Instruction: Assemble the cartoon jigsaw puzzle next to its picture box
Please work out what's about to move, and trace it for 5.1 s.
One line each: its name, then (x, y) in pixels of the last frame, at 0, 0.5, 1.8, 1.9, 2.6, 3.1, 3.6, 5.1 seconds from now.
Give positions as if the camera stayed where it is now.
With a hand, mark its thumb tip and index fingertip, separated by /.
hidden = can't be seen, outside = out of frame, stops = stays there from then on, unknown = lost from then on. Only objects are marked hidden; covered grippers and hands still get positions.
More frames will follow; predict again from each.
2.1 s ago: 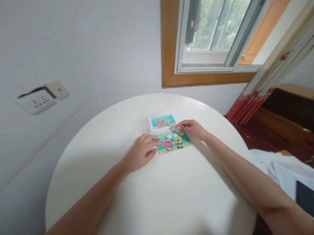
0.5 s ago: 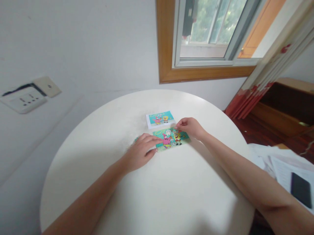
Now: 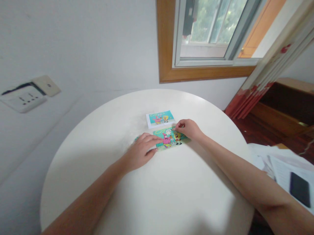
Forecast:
small jigsaw piece: hidden hidden (135, 140) (139, 135) (181, 126) stops
left hand: (156, 149)/(166, 142) (155, 148)/(164, 142) (121, 127)/(129, 123) (125, 127)/(131, 123) (155, 149)/(165, 143) (156, 149)/(165, 143) (156, 150)/(165, 143) (151, 140)/(156, 136)
right hand: (176, 129)/(177, 130) (177, 129)/(176, 130) (139, 140)/(134, 137) (143, 136)/(138, 133) (181, 126)/(180, 127) (185, 129)/(182, 128) (180, 127)/(181, 128) (184, 128)/(182, 128)

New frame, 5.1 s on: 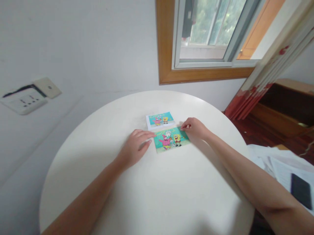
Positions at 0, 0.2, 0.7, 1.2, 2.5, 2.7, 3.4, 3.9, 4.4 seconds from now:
small jigsaw piece: hidden hidden (126, 150) (127, 150) (169, 131) stops
left hand: (150, 141)/(156, 137) (133, 129)/(138, 127) (110, 125)/(115, 121) (111, 126)/(117, 122) (154, 149)/(162, 142) stops
right hand: (183, 129)/(182, 130) (182, 130)/(181, 130) (179, 128)/(176, 129) (127, 154)/(130, 149) (170, 129)/(171, 132) (169, 132)/(171, 134) (169, 134)/(172, 132) (169, 134)/(173, 133) (174, 134)/(170, 131)

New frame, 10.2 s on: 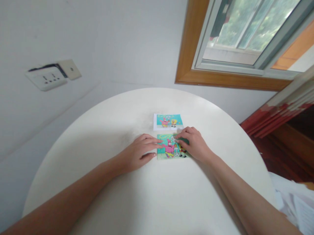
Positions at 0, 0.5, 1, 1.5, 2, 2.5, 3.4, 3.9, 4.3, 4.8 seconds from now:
cartoon jigsaw puzzle: (174, 146) (174, 146) (174, 146) (174, 146) (174, 146) (174, 146) (174, 146) (177, 148) (176, 148) (200, 147)
right hand: (178, 141)/(176, 139) (178, 139)/(175, 137) (178, 142)/(174, 139) (183, 141)/(173, 139) (185, 140)/(176, 142) (187, 138)/(177, 137) (189, 160)/(180, 148) (175, 172)/(170, 149) (155, 184)/(156, 155) (183, 172)/(181, 151)

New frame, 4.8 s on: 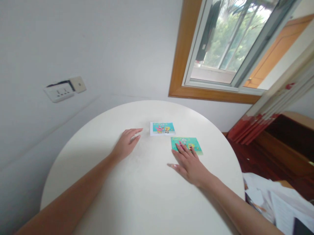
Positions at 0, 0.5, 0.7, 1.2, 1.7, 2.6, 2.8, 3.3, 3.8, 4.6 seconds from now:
cartoon jigsaw puzzle: (186, 146) (205, 138) (204, 139) (204, 139) (204, 139) (204, 139) (204, 139) (204, 139) (201, 138) (170, 160)
left hand: (140, 136)/(143, 131) (144, 138)/(147, 131) (149, 152)/(150, 140) (150, 166)/(149, 151) unknown
right hand: (175, 167)/(173, 152) (193, 146)/(192, 140) (179, 156)/(177, 142) (169, 169)/(168, 152) (169, 169)/(168, 152) (169, 168)/(168, 151) (169, 168)/(168, 152) (205, 133)/(206, 126) (194, 139)/(199, 133) (164, 161)/(171, 148)

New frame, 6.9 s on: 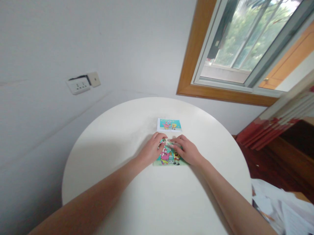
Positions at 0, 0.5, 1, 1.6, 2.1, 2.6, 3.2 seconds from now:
left hand: (163, 143)/(167, 140) (166, 143)/(168, 143) (168, 145)/(170, 139) (171, 162)/(168, 152) (171, 153)/(168, 153) (171, 143)/(169, 145) (158, 158)/(161, 146)
right hand: (172, 146)/(170, 141) (168, 149)/(171, 149) (174, 139)/(171, 141) (179, 163)/(175, 148) (175, 159)/(174, 152) (175, 141)/(177, 145) (179, 162)/(177, 150)

